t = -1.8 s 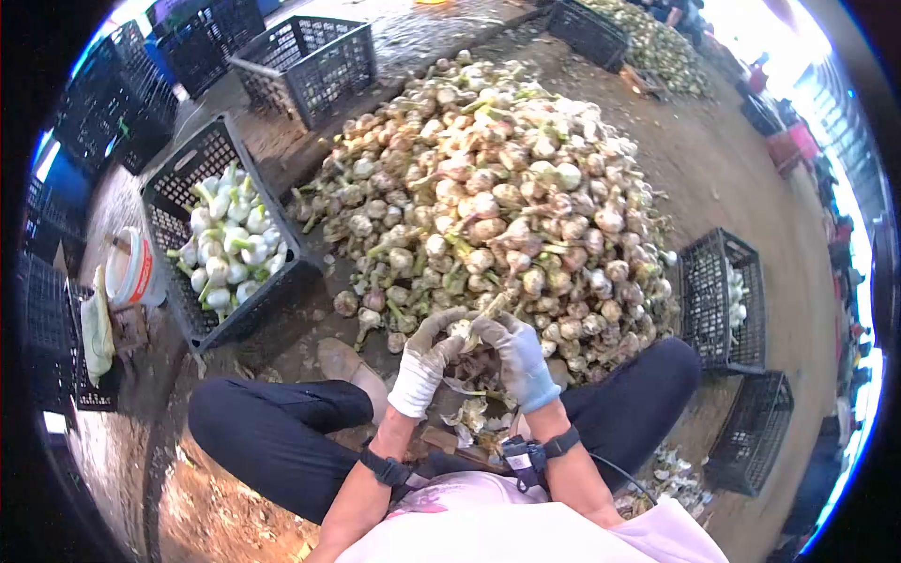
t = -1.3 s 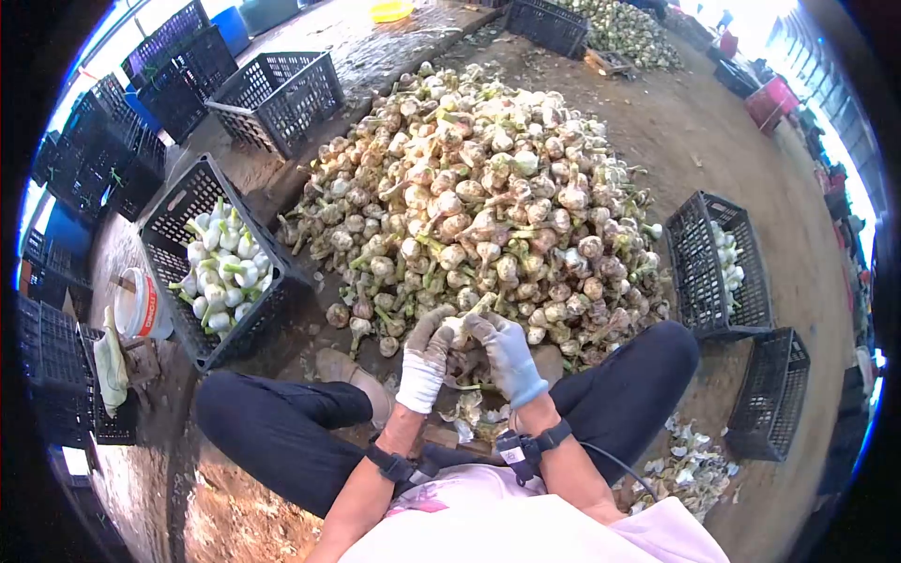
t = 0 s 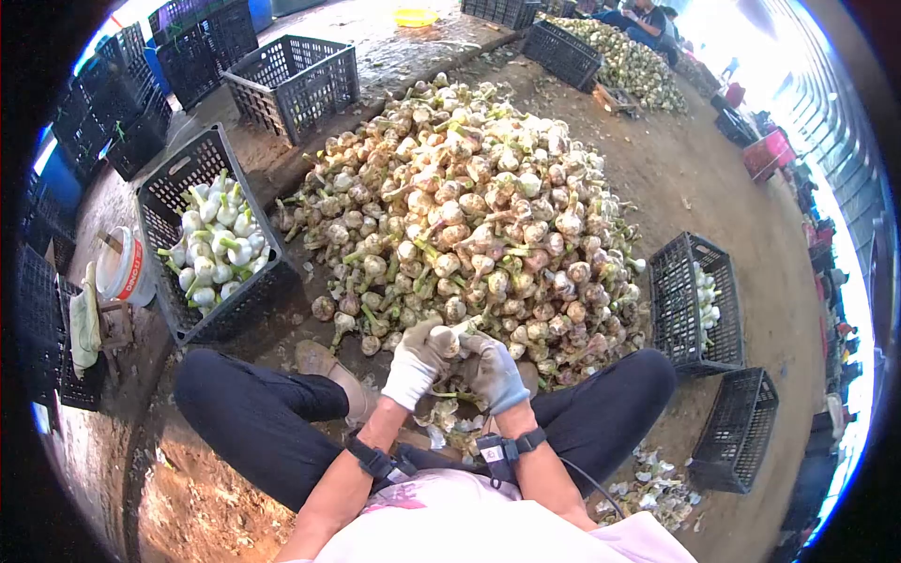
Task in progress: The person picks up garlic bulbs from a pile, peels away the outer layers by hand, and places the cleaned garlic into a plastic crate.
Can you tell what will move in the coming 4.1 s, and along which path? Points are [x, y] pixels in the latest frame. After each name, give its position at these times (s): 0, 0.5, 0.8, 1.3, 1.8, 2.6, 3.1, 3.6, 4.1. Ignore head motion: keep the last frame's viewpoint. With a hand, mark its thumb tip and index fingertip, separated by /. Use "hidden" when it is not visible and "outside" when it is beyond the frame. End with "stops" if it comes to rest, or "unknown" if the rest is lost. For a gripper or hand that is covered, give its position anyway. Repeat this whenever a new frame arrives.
garlic bulb with green stem: [445, 341] [445, 353] [451, 348] [438, 347] [437, 338] [444, 363] [416, 339] [419, 347] [423, 347]
left hand: [434, 323]/[440, 337] [432, 335]/[443, 342] [449, 345]/[448, 337] [440, 345]/[438, 328] [442, 343]/[436, 324] [438, 338]/[443, 343] [400, 324]/[401, 328] [415, 324]/[411, 330] [420, 323]/[416, 326]
right hand: [464, 351]/[455, 340] [460, 349]/[453, 340] [466, 350]/[457, 347] [480, 338]/[486, 321] [455, 346]/[447, 344] [460, 347]/[453, 349] [484, 340]/[472, 337] [431, 340]/[428, 342] [448, 347]/[444, 340]

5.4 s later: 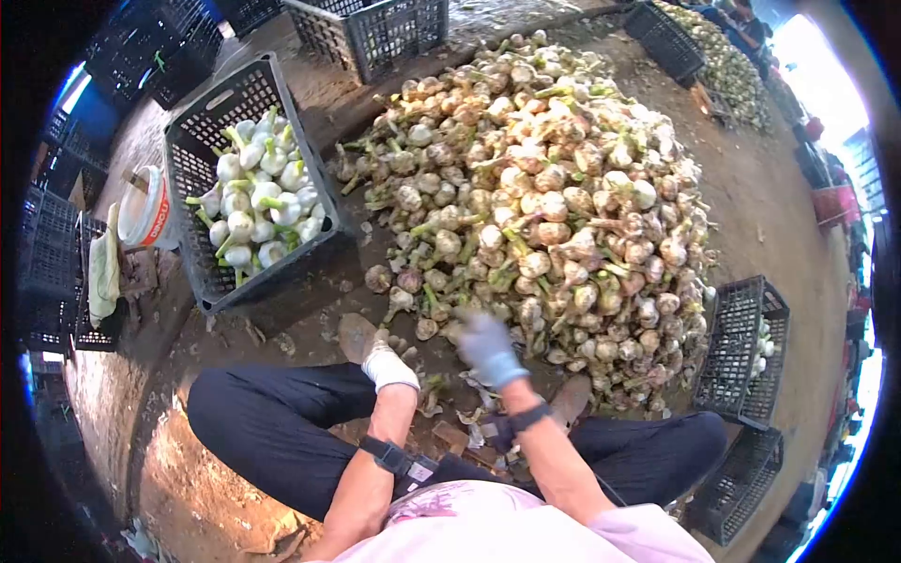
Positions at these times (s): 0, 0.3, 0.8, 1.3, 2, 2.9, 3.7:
garlic bulb with pale stem: [427, 328] [445, 333] [491, 346] [525, 366] [516, 364] [501, 360] [520, 366]
left hand: [377, 328]/[382, 334] [385, 331]/[392, 339] [494, 347]/[495, 326] [534, 375]/[530, 351] [530, 379]/[525, 354] [488, 340]/[501, 356] [516, 368]/[520, 357]
right hand: [458, 328]/[458, 317] [423, 336]/[420, 327] [529, 344]/[520, 334] [566, 380]/[558, 370] [549, 383]/[542, 368] [538, 381]/[536, 366] [539, 372]/[540, 362]

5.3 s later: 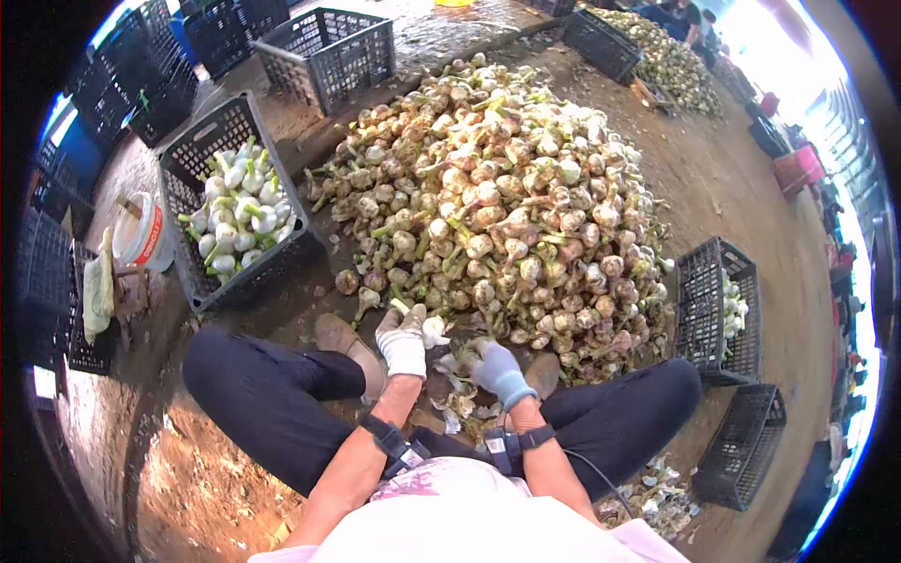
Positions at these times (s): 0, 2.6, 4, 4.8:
garlic bulb with green stem: [369, 298] [369, 298] [483, 313] [478, 315]
left hand: [420, 307]/[418, 309] [375, 323]/[380, 328] [479, 304]/[479, 294] [474, 307]/[477, 312]
right hand: [469, 357]/[475, 350] [517, 277]/[515, 272] [511, 312]/[502, 306] [499, 337]/[491, 324]

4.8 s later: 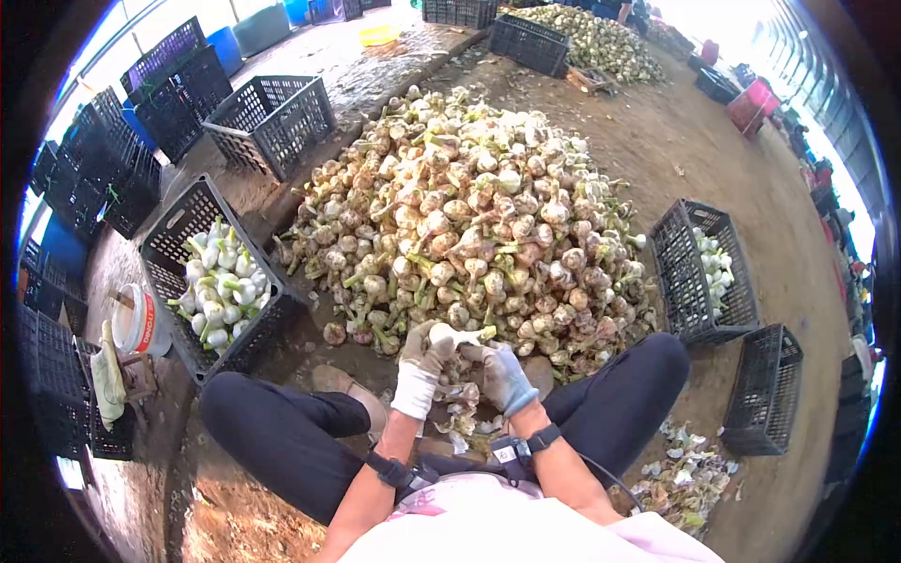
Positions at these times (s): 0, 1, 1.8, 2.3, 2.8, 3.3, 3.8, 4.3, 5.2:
garlic bulb with green stem: [446, 338] [443, 344] [422, 355] [433, 356] [431, 356] [436, 355] [441, 348] [420, 351] [205, 289]
left hand: [438, 332]/[445, 335] [428, 334]/[437, 336] [405, 328]/[414, 331] [429, 331]/[431, 335] [434, 332]/[426, 340] [418, 331]/[428, 331] [444, 340]/[444, 334] [388, 334]/[407, 330] [353, 361]/[354, 362]
right hand: [468, 354]/[459, 344] [464, 354]/[457, 346] [470, 378]/[473, 370] [456, 348]/[449, 350] [452, 352]/[449, 348] [469, 359]/[460, 348] [451, 358]/[456, 346] [450, 361]/[448, 343] [376, 336]/[386, 336]

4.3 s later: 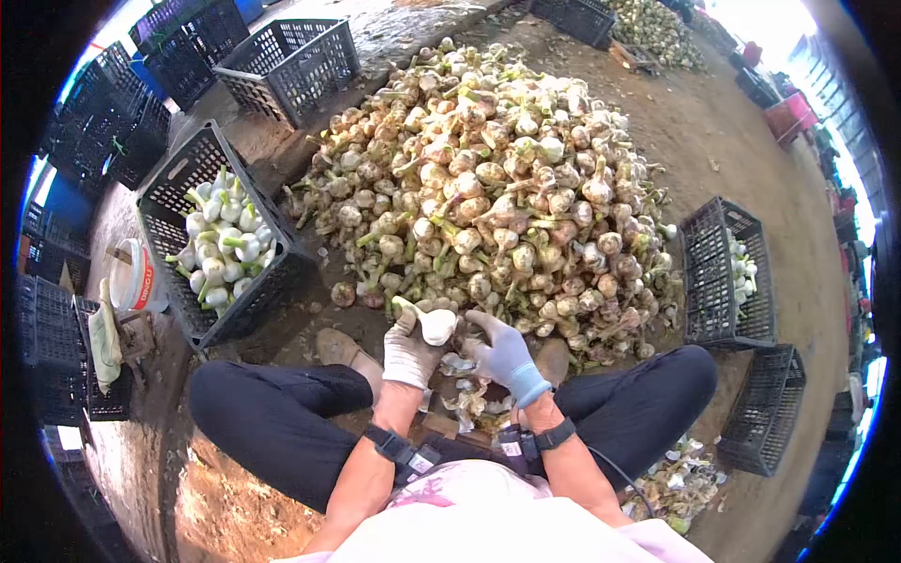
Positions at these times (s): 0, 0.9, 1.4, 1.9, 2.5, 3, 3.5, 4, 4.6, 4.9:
garlic bulb with green stem: [436, 325] [205, 246] stops
garlic bulb with green stem: hidden hidden [440, 304] [490, 327] [460, 331] [476, 330] [465, 336] [477, 340] [455, 334] [466, 349]
left hand: [405, 307]/[426, 304] [361, 328]/[363, 329] [441, 313]/[436, 290] [482, 336]/[486, 312] [443, 313]/[462, 319] [463, 320]/[471, 317] [450, 316]/[468, 338] [468, 319]/[467, 316] [464, 321]/[458, 317] [456, 324]/[466, 327]
right hand: [470, 343]/[469, 322] [388, 302]/[398, 301] [464, 292]/[454, 294] [511, 323]/[501, 313] [490, 339]/[483, 329] [497, 325]/[490, 315] [492, 333]/[487, 324] [495, 337]/[488, 329] [486, 342]/[482, 335] [510, 317]/[511, 310]

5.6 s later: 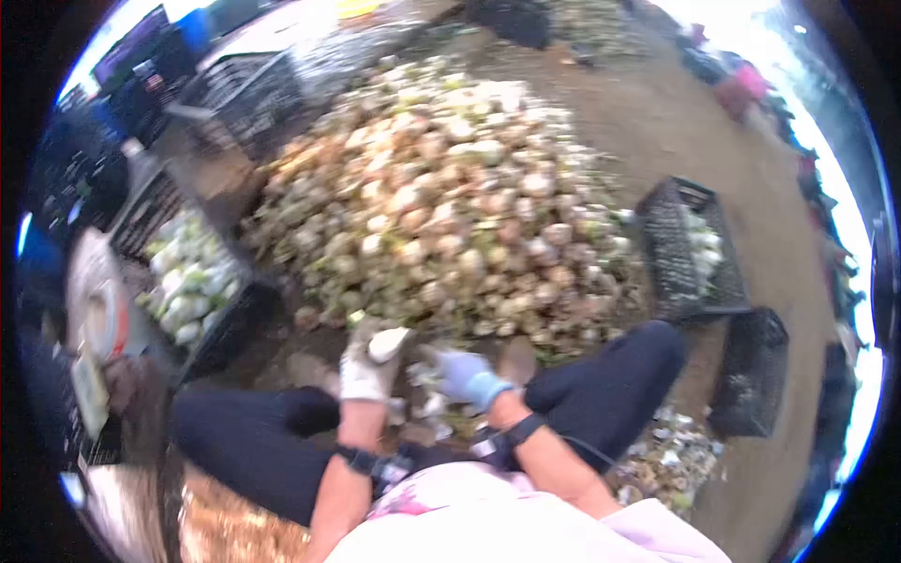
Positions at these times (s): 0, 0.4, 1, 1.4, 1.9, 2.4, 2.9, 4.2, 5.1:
garlic bulb with green stem: [386, 343] [401, 341] [460, 327] [671, 186] hidden hidden hidden hidden hidden
purplish garlic bulb: hidden hidden hidden hidden [320, 322] [381, 316] [430, 324] [414, 341] [430, 356]
left hand: [380, 330]/[385, 323] [397, 320]/[407, 324] [408, 306]/[423, 306] [337, 338]/[340, 341] [316, 339]/[320, 339] [402, 323]/[390, 298] [436, 329]/[427, 309] [401, 315]/[421, 335] [412, 331]/[417, 332]
right hand: [427, 384]/[424, 354] [437, 352]/[443, 319] [467, 314]/[456, 300] [596, 209]/[590, 194] [342, 311]/[338, 305] [407, 311]/[404, 307] [449, 313]/[443, 315] [442, 347]/[431, 339] [435, 364]/[432, 357]

